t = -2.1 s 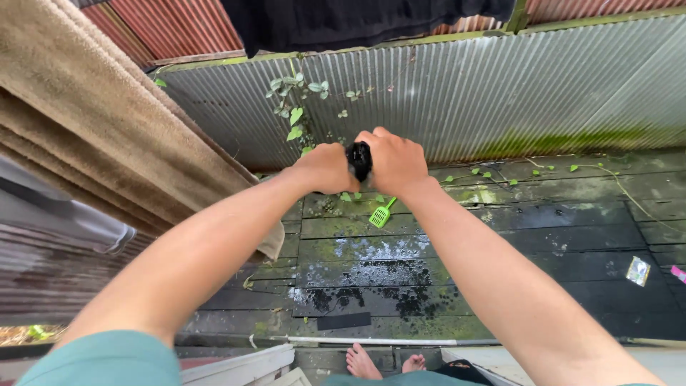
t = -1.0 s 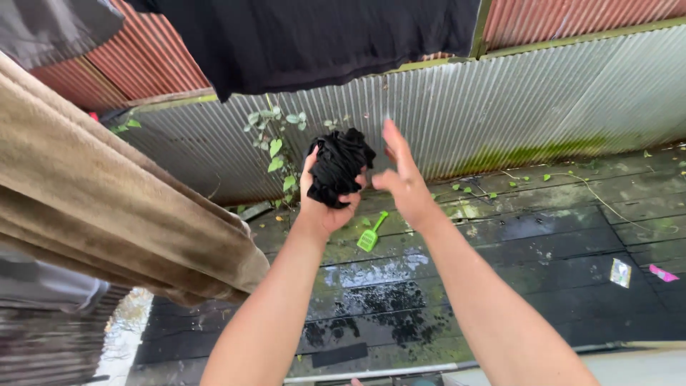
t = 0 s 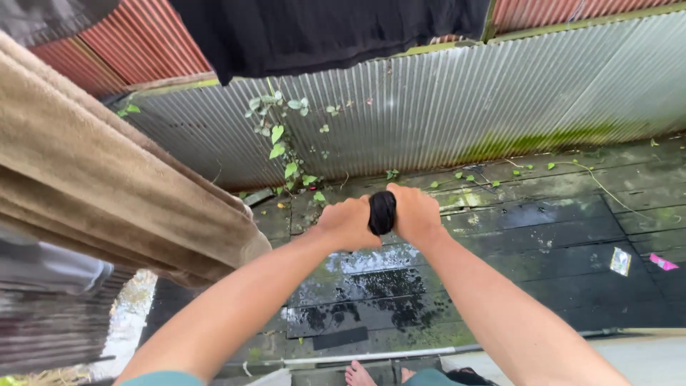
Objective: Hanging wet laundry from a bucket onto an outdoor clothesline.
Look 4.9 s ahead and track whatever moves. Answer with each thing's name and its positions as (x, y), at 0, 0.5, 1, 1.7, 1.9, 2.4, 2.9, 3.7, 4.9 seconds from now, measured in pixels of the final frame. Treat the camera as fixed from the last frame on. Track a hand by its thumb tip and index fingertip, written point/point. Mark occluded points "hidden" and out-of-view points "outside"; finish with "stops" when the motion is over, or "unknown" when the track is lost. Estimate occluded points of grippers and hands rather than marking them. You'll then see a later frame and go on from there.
black T-shirt with red lettering: (382, 212) (384, 204) (371, 192) (354, 177) (355, 182) (390, 186) (374, 167) (352, 125) (288, 60)
left hand: (377, 245)/(366, 214) (363, 180)/(361, 190) (343, 156)/(343, 170) (243, 118)/(245, 143) (230, 131)/(226, 146) (290, 190)/(280, 175) (255, 136)/(254, 122) (186, 81)/(170, 51) outside
right hand: (391, 213)/(394, 203) (397, 209)/(392, 184) (377, 212)/(380, 173) (435, 154)/(428, 146) (464, 139)/(455, 138) (538, 72)/(523, 80) (560, 72)/(553, 63) (594, 7)/(554, 29) outside

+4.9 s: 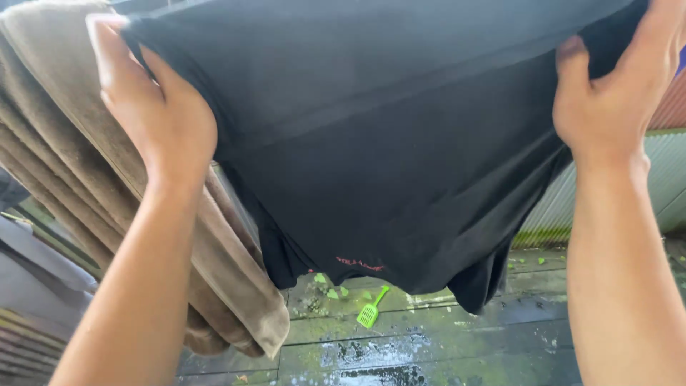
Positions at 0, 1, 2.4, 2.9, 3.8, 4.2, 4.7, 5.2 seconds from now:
black T-shirt with red lettering: (381, 155) (368, 229) (398, 285) (381, 292) (375, 316) (386, 298) (387, 271) (426, 197)
left hand: (143, 55)/(150, 45) (264, 142)/(274, 147) (364, 230)/(361, 225) (307, 253)/(309, 243) (253, 264)/(261, 267) (267, 245)/(280, 247) (269, 235)/(282, 234) (315, 200)/(249, 161)
right hand: (586, 70)/(640, 10) (529, 70)/(535, 78) (421, 240)/(428, 226) (490, 245)/(491, 234) (482, 284)/(498, 285) (515, 255)/(505, 252) (529, 255)/(521, 247) (621, 175)/(662, 149)

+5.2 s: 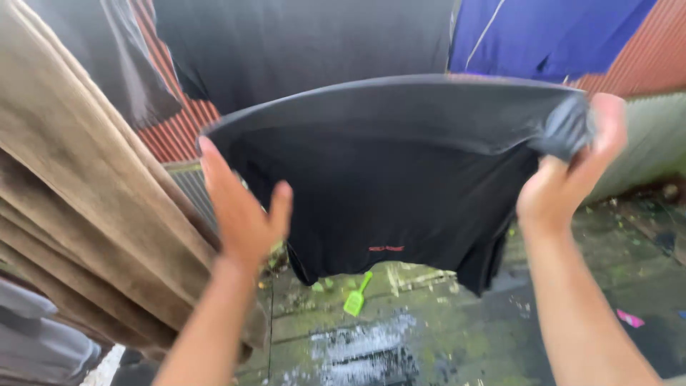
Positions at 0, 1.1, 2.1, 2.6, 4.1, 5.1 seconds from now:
black T-shirt with red lettering: (391, 172) (396, 81) (381, 76) (395, 63) (480, 69) (571, 43)
left hand: (285, 185)/(211, 150) outside outside outside outside outside
right hand: (564, 136)/(596, 109) outside outside outside outside outside

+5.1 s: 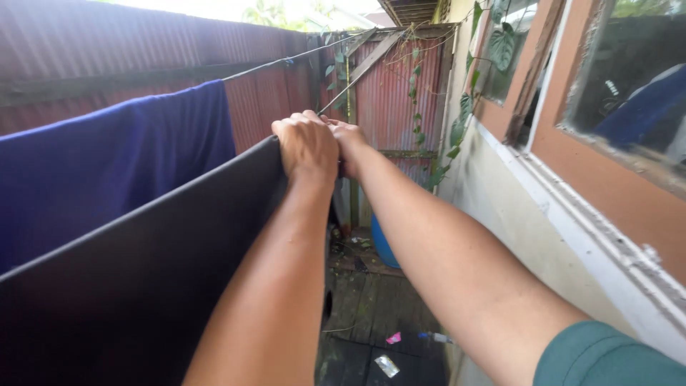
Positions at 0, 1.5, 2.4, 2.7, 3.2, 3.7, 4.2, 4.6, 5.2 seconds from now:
black T-shirt with red lettering: (193, 268) (325, 332) outside stops
left hand: (323, 126)/(309, 123) outside unknown
right hand: (325, 119)/(321, 115) outside unknown

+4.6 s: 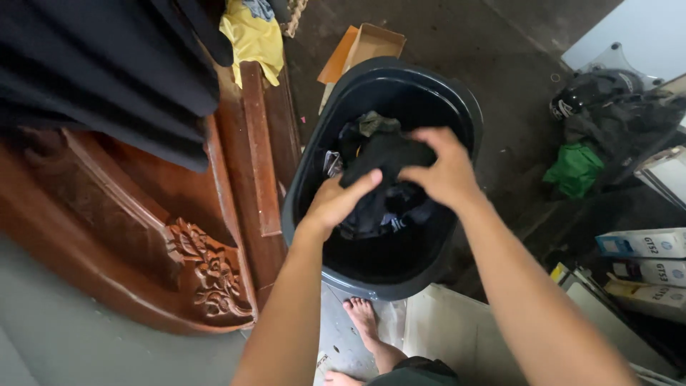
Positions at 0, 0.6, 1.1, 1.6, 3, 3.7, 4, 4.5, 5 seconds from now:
small black garment: (384, 180) (361, 199) outside hidden hidden hidden outside outside outside
left hand: (375, 179)/(364, 176) (369, 165)/(343, 153) (212, 281)/(248, 264) outside unknown
right hand: (401, 174)/(413, 140) (374, 201)/(354, 171) (211, 276)/(167, 157) unknown

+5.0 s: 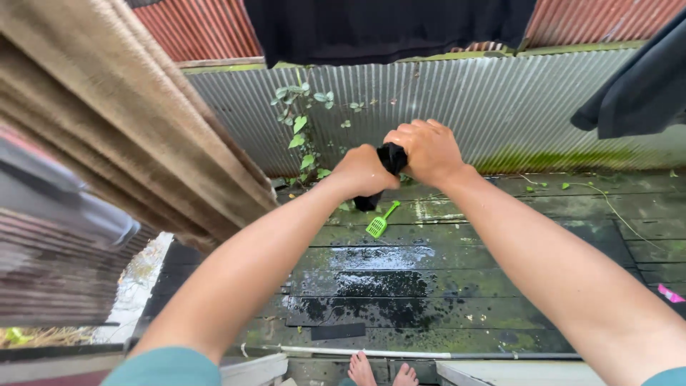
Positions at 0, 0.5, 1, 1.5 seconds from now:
small black garment: (386, 166) (410, 189) (396, 159) (383, 159)
left hand: (397, 185)/(377, 174) (378, 140)/(383, 126) (381, 171)/(375, 153) (373, 158)/(364, 127)
right hand: (397, 154)/(391, 143) (398, 178)/(400, 178) (390, 173)/(385, 139) (382, 152)/(387, 135)

